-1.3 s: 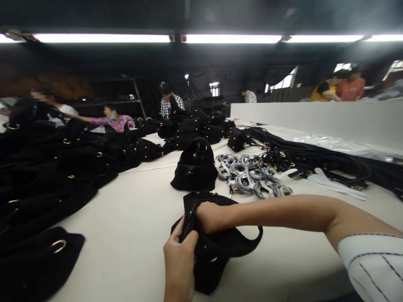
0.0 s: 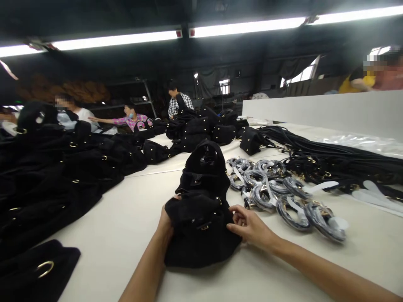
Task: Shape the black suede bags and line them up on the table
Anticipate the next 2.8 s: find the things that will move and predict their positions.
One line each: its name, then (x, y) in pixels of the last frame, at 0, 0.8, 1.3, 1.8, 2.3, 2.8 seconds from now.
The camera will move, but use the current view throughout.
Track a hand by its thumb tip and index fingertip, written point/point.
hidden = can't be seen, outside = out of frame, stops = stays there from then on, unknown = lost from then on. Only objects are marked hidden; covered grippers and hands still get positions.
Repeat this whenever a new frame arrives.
black suede bag: (200, 233) (193, 188) (187, 183) stops
black suede bag: (251, 140) (251, 140) (247, 140) (240, 159) (224, 208) (222, 250)
right hand: (227, 224)/(227, 213) (199, 210)/(192, 208) (244, 142)/(255, 137) unknown

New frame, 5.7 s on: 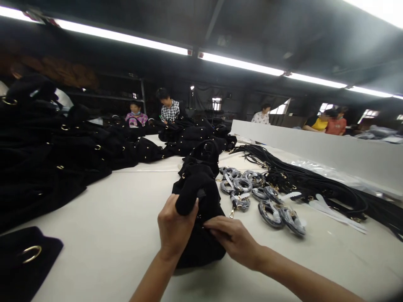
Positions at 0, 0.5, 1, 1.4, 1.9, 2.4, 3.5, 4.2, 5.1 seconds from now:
black suede bag: (188, 174) (188, 174) (188, 174) (188, 174) (188, 174) (188, 174) (188, 174) (188, 174) (205, 175)
black suede bag: (204, 156) (204, 156) (204, 156) (204, 156) (204, 156) (204, 156) (204, 156) (204, 156) (194, 161)
black suede bag: (198, 222) (208, 234) (217, 237) (252, 164) (245, 150) (233, 156) (259, 156) stops
pile of coiled wrapped straps: (263, 199) (263, 199) (263, 199) (263, 199) (263, 199) (263, 199) (277, 211) (281, 198) (290, 208)
coiled strap with gold clasp: (240, 201) (240, 201) (240, 201) (240, 201) (240, 201) (240, 201) (240, 201) (252, 195) (257, 206)
left hand: (194, 199)/(187, 206) (210, 203)/(202, 206) (195, 198)/(188, 205) (190, 198)/(188, 208) (193, 203)/(190, 211) (194, 204)/(191, 213) (185, 207)/(183, 211) (182, 207)/(182, 213) (182, 208)/(182, 217)
right hand: (216, 228)/(205, 226) (219, 268)/(218, 201) (229, 230)/(228, 213) (262, 160)/(270, 153) (243, 154)/(245, 151) (240, 166)/(241, 158) (251, 184)/(249, 181) (245, 200)/(242, 196) (207, 153)/(208, 136)

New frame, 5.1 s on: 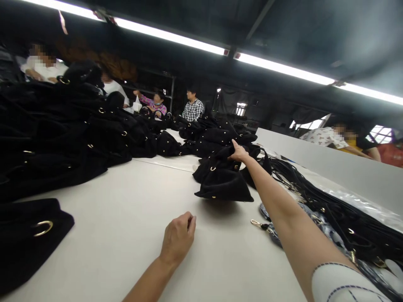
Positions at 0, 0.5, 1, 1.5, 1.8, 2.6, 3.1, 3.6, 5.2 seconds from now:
black suede bag: (224, 185) (250, 191) (250, 195) (246, 217) (240, 216) (248, 183) stops
black suede bag: (212, 164) (233, 168) (250, 173) (306, 181) (306, 181) (306, 181) (306, 181) (306, 181) hidden
left hand: (193, 216)/(191, 227) (185, 212)/(183, 222) (188, 213)/(185, 223) (193, 217)/(188, 226) (193, 218)/(190, 228) (189, 216)/(186, 226) (186, 213)/(185, 222) (185, 265)/(187, 257) (163, 211)/(168, 207)
right hand: (227, 159)/(232, 140) (254, 158)/(257, 157) (266, 165)/(271, 160) (240, 224)/(238, 182) (240, 224)/(257, 192) (247, 181)/(250, 167) (231, 249)/(223, 224) (238, 273)/(228, 273) unknown

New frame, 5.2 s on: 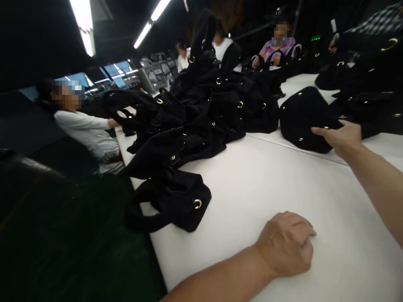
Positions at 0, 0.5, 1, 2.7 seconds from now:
black suede bag: (176, 200) (176, 200) (177, 202) (225, 252)
left hand: (310, 241)/(320, 238) (248, 244)/(258, 236) (153, 215)/(131, 199) outside/(159, 301)

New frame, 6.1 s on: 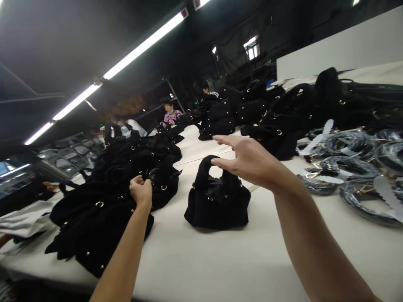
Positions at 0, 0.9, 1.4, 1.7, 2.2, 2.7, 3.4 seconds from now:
black suede bag: (217, 201) (211, 248) (217, 255) (218, 246) (220, 234) (219, 239) (217, 240)
black suede bag: (161, 185) (155, 193) (155, 193) (166, 184) (163, 179) (159, 182) (158, 189)
left hand: (150, 177)/(146, 174) (198, 236)/(210, 240) (187, 235)/(204, 235) (184, 192)/(179, 173) (161, 175)/(155, 176) (155, 180)/(148, 181) (202, 219)/(195, 206)
right hand: (214, 159)/(211, 139) (225, 224)/(218, 209) unknown

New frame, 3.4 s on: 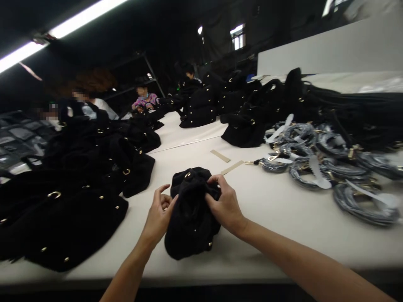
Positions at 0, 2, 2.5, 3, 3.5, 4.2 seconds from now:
black suede bag: (192, 212) (200, 188) (189, 184) (190, 187) (191, 188) (204, 167)
coiled strap with gold clasp: (275, 164) (275, 164) (263, 162) (189, 181) hidden hidden
left hand: (180, 196)/(173, 186) (192, 174)/(191, 167) (179, 176)/(178, 180) (178, 175)/(182, 176) (180, 174)/(180, 167) (182, 175)/(183, 172)
right hand: (209, 192)/(210, 183) (251, 177)/(242, 174) (262, 167)/(264, 167) (194, 187)/(194, 187) unknown

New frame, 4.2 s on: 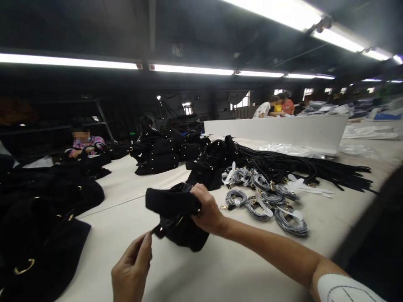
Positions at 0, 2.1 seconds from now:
black suede bag: (181, 218) (136, 163)
right hand: (193, 206)/(192, 204) (146, 172)/(138, 166)

